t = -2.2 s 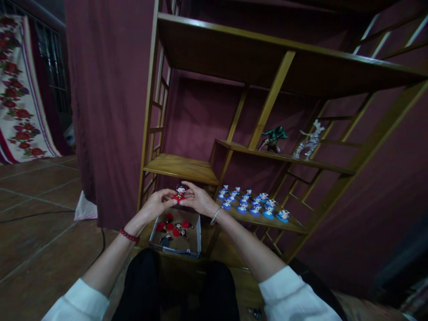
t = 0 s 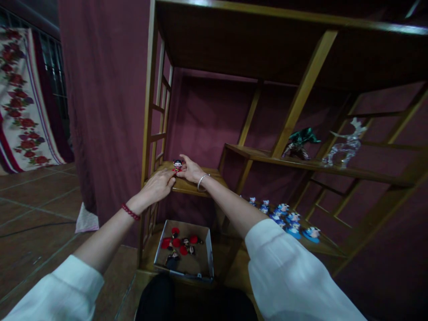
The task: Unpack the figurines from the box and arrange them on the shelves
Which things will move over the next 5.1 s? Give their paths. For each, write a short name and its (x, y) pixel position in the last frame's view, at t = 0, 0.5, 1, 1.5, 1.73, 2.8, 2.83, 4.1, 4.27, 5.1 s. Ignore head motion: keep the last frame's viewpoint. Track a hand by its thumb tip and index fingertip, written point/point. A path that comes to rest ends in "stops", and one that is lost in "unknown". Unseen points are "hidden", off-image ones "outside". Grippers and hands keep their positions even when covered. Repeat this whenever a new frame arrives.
right hand: (177, 176)/(179, 156) (177, 172)/(181, 153) (176, 171)/(180, 151) (174, 170)/(180, 151) (173, 170)/(179, 152) (173, 171)/(177, 156) (173, 171)/(177, 156) (174, 172)/(177, 158) (175, 172)/(177, 160) (177, 175)/(174, 168)

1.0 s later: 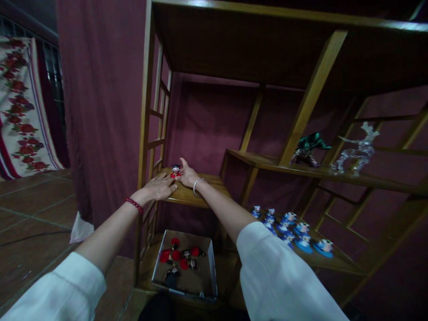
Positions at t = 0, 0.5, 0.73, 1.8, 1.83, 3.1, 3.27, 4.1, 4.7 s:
left hand: (178, 185)/(177, 179) (176, 184)/(173, 177) (176, 184)/(173, 176) (176, 183)/(173, 176) (176, 183)/(173, 176) (177, 183)/(173, 178) (177, 184)/(174, 178) (170, 183)/(171, 181) (172, 194)/(175, 191)
right hand: (175, 179)/(180, 157) (173, 178)/(179, 157) (172, 178)/(178, 158) (172, 178)/(177, 162) (172, 178)/(177, 162) (173, 180)/(176, 165) (174, 180)/(176, 166) (176, 184)/(173, 175) (176, 196)/(169, 192)

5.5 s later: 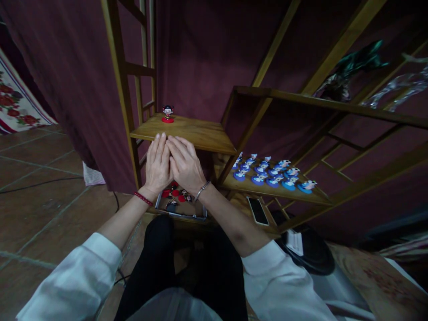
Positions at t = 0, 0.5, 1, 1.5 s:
left hand: (174, 160)/(171, 141) (177, 178)/(180, 168) (169, 207)/(173, 202) (170, 204)/(173, 201)
right hand: (171, 158)/(162, 143) (176, 178)/(166, 170) (181, 199)/(176, 196) unknown

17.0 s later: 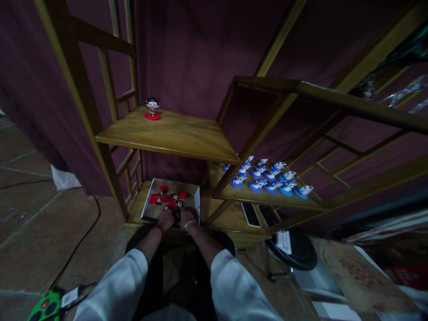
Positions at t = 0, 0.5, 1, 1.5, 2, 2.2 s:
small doll figurine with black base: hidden (179, 211) (179, 209) (173, 207) (171, 204) (171, 204)

